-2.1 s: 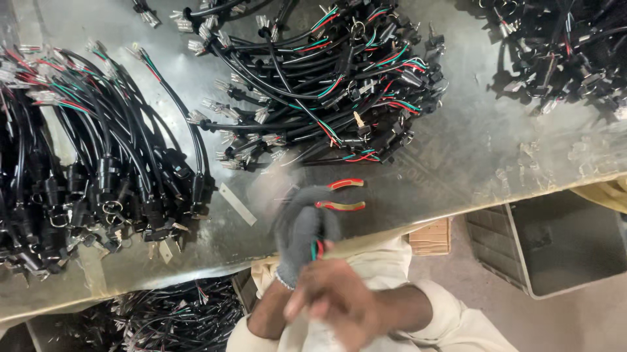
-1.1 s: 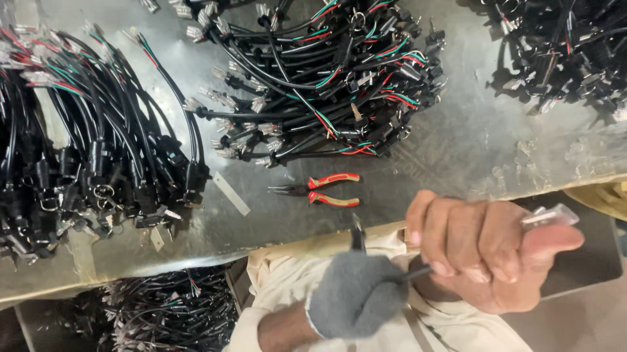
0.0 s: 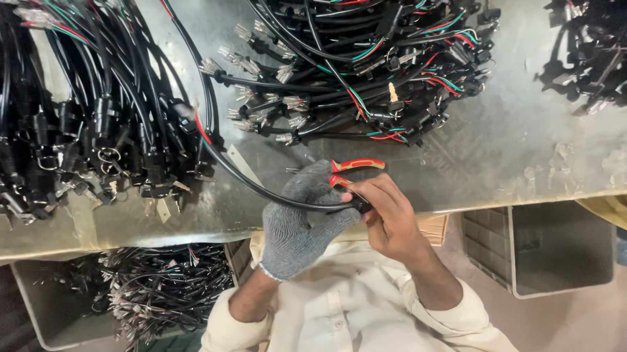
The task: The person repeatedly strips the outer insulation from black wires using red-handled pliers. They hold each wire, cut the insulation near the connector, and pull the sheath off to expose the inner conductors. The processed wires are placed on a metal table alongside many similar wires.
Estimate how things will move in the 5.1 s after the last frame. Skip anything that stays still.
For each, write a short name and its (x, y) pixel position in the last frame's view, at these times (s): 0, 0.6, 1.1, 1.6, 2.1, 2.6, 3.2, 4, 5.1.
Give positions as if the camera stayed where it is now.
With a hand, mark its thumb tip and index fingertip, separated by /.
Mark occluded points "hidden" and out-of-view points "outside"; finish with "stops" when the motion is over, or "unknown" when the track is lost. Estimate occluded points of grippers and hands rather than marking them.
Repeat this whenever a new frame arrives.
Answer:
red-handled pliers: (341, 173) (341, 173) (341, 173) (341, 173) (414, 177) (375, 195) (363, 200) (361, 207) (354, 169)
black cable with key switch: (265, 193) (293, 188) (277, 244) (286, 137) (388, 138) (393, 173) (376, 141) (389, 155) (93, 83)
left hand: (350, 217)/(325, 174) (363, 230)/(358, 198) (363, 266)/(367, 253) (310, 196)/(318, 174) (341, 205)/(355, 188) (338, 201)/(343, 164) (341, 214)/(331, 173) (342, 233)/(343, 184) (225, 172)/(199, 143)
right hand: (372, 210)/(358, 185) (367, 223)/(359, 220) (360, 252)/(339, 229) (333, 223)/(352, 175) (401, 174)/(390, 159) (362, 184)/(380, 183) (354, 198)/(369, 191) (345, 201)/(358, 191) (357, 111)/(365, 73)

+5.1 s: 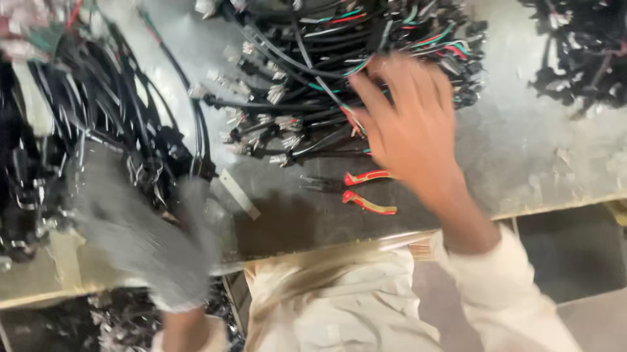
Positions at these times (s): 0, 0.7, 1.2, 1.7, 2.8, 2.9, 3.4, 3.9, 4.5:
black cable with key switch: (73, 112) (114, 53) stops
black cable with key switch: (313, 71) (417, 177) (320, 263) (407, 285) (275, 225) (263, 217) (287, 176) (272, 194) (309, 152)
left hand: (216, 198)/(189, 169) (371, 233)/(375, 224) (299, 224)/(321, 214) (379, 260)/(367, 228) (346, 230)/(334, 207) (341, 223)/(323, 194) (348, 232)/(344, 205) (354, 257)/(356, 225) (339, 229)/(340, 197)
right hand: (352, 127)/(357, 90) (436, 203)/(385, 208) (331, 287)/(331, 264) (470, 292)/(391, 263) (366, 221)/(362, 194) (366, 222)/(360, 199) (366, 226)/(357, 210) (354, 240)/(347, 223) (348, 236)/(355, 204)

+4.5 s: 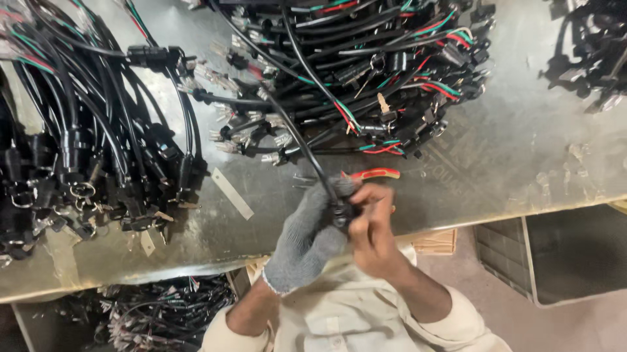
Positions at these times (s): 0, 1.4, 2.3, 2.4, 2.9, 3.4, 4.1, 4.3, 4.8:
red-handled pliers: (351, 180) (357, 222) (347, 223) (347, 223) (351, 228) (350, 187) stops
black cable with key switch: (304, 149) (359, 159) (360, 154) (364, 165) (377, 210) (42, 116) hidden hidden hidden
black cable with key switch: (313, 78) (313, 78) (313, 78) (313, 78) (313, 78) (313, 78) (345, 185) (308, 270) (296, 227)
left hand: (334, 229)/(336, 195) (338, 255)/(318, 199) (325, 236)/(310, 192) (327, 244)/(313, 194) (327, 255)/(324, 208) (138, 192)/(95, 160) (333, 252)/(339, 244) (315, 208)/(327, 195) (297, 227)/(320, 214)
right hand: (346, 234)/(355, 200) (354, 225)/(344, 207) (339, 231)/(350, 214) (334, 222)/(348, 210) (338, 236)/(348, 212) (341, 162)/(363, 129) (375, 209)/(344, 196) (327, 287)/(319, 282) (329, 238)/(333, 221)

